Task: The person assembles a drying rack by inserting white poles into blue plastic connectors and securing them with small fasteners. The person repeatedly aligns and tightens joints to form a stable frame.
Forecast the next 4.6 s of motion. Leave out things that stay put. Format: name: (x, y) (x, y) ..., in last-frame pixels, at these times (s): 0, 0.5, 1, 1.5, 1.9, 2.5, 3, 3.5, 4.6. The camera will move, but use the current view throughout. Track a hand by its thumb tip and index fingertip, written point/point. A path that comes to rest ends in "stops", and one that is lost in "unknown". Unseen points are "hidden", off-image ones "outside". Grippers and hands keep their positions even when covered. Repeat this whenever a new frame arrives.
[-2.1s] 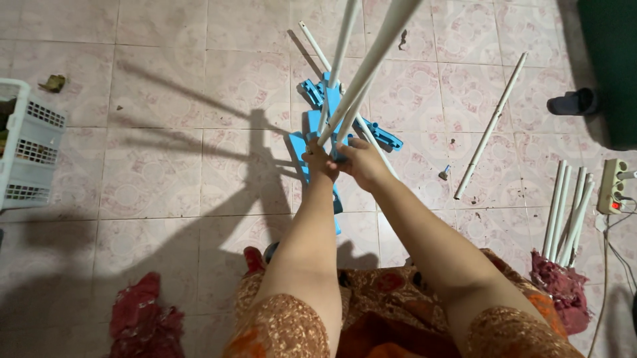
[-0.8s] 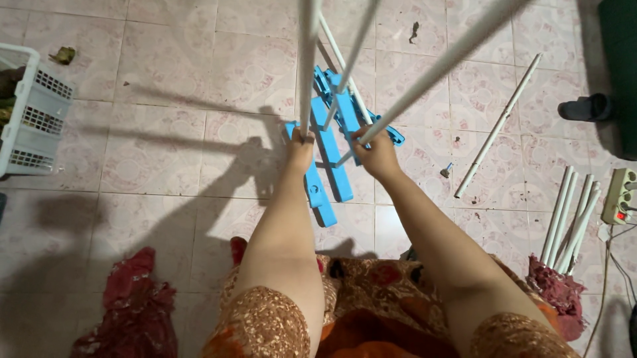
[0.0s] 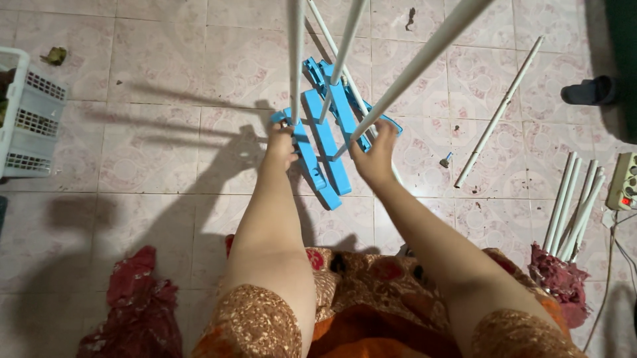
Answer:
rack side with one white pole and two blue bars: (305, 149) (307, 152) (318, 144) (323, 133) (330, 129) (318, 134) (316, 128) (315, 126) (309, 120)
rack side with two white poles and two blue bars: (344, 109) (344, 109) (344, 109) (344, 109) (370, 98) (351, 97) (334, 111) (329, 114) (328, 112)
left hand: (293, 127)/(290, 124) (293, 125)/(294, 127) (303, 119)/(303, 118) (307, 106)/(308, 104) (317, 102)/(316, 101) (303, 101)/(304, 99) (301, 100)/(297, 97) (302, 98)/(299, 95) (299, 99)/(293, 94)
right hand: (354, 143)/(370, 125) (313, 146)/(315, 132) (307, 72)/(312, 68) (369, 105)/(362, 96) (383, 129)/(379, 125) (399, 73)/(401, 63) (351, 87)/(350, 90) (344, 110)/(346, 101) (332, 132)/(337, 120)

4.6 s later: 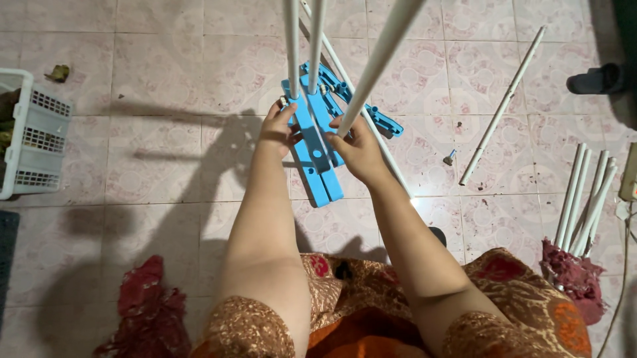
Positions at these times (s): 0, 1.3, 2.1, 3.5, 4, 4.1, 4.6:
right hand: (329, 137)/(334, 125) (346, 52)/(338, 53) (306, 15)/(308, 10) (310, 15)/(313, 10) (310, 9)/(318, 10) (311, 9)/(318, 9) (308, 11)/(313, 5)

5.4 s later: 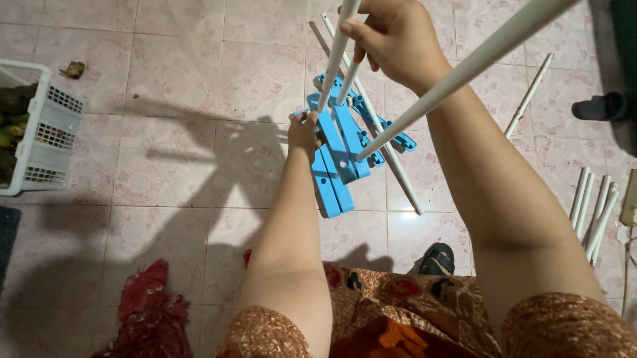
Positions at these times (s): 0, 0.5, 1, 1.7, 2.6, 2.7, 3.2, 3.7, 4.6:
rack side with one white pole and two blue bars: (332, 139) (333, 141) (314, 152) (312, 162) (539, 235) (537, 215) (503, 171) (500, 172) (483, 166)
left hand: (314, 112)/(314, 113) (314, 114)/(318, 108) (291, 127)/(296, 125) (280, 157)/(297, 159) (480, 235)/(489, 221) (481, 222)/(489, 206) (480, 199)/(486, 183) (485, 204)/(485, 186) (466, 192)/(465, 176)
right hand: (345, 25)/(343, 21) (425, 17)/(400, 5) (429, 132)/(432, 123) (311, 176)/(316, 160) (537, 252)/(528, 231) (540, 230)/(547, 195) (504, 198)/(494, 213) (507, 188)/(495, 217) (503, 192)/(491, 197)

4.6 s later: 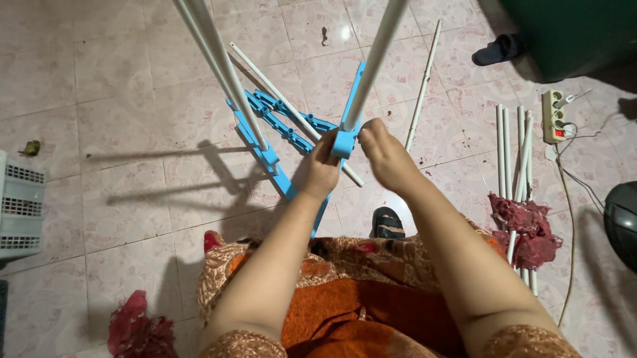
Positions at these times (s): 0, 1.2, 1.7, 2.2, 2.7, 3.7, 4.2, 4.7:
rack side with one white pole and two blue bars: (350, 116) (354, 110) (357, 115) (362, 115) (364, 123) (365, 112) (361, 119) (366, 120)
right hand: (367, 131)/(369, 140) (365, 123)/(365, 154) (361, 137)/(368, 148) (374, 132)/(372, 151) (368, 138)/(371, 149) (374, 123)/(371, 150) (374, 123)/(367, 146) (374, 125)/(370, 154)

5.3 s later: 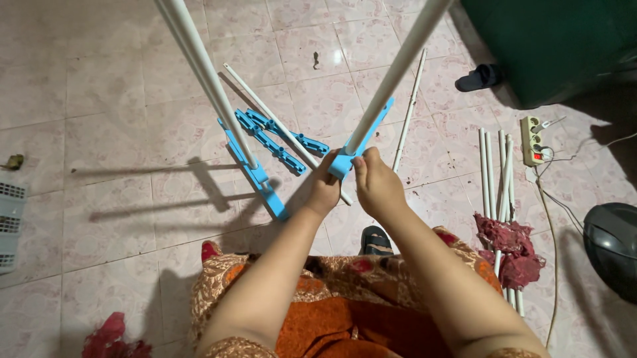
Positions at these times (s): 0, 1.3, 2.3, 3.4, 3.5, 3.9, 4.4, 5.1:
rack side with one white pole and two blue bars: (360, 139) (251, 170) (141, 184) (128, 160) (129, 159) (133, 149) (139, 188) (104, 211)
long white pole: (287, 133) (287, 133) (276, 129) (277, 98) (281, 82) (317, 54) (273, 95) (133, 103)
left hand: (343, 162)/(348, 151) (209, 190)/(221, 186) (89, 162)/(79, 158) (104, 146)/(93, 145) (109, 144)/(100, 144) (134, 140)/(124, 135) (109, 178)/(95, 172) (60, 190)/(55, 190)
right hand: (361, 158)/(365, 164) (292, 161)/(296, 149) (309, 176)/(309, 178) (302, 158)/(311, 165) (293, 140)/(296, 142) (304, 62)/(310, 73) (266, 94)/(261, 100) (105, 98)/(123, 115)

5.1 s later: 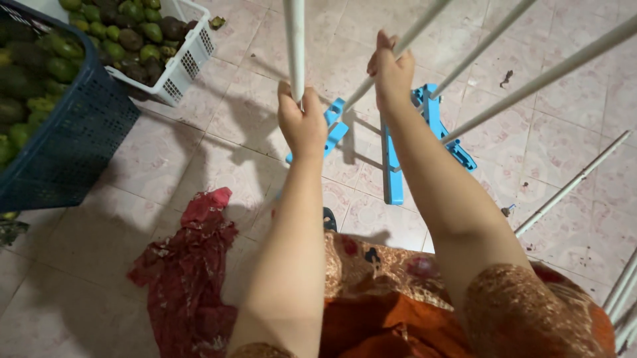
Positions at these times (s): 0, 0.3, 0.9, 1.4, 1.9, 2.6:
long white pole: (398, 50) (380, 46) (365, 51) (361, 53) (361, 52) (351, 47)
right hand: (381, 34)/(379, 55) (358, 43)/(360, 65) (345, 48)/(349, 65) (339, 60)/(344, 66) (337, 55)/(341, 64) (341, 56)/(343, 41)

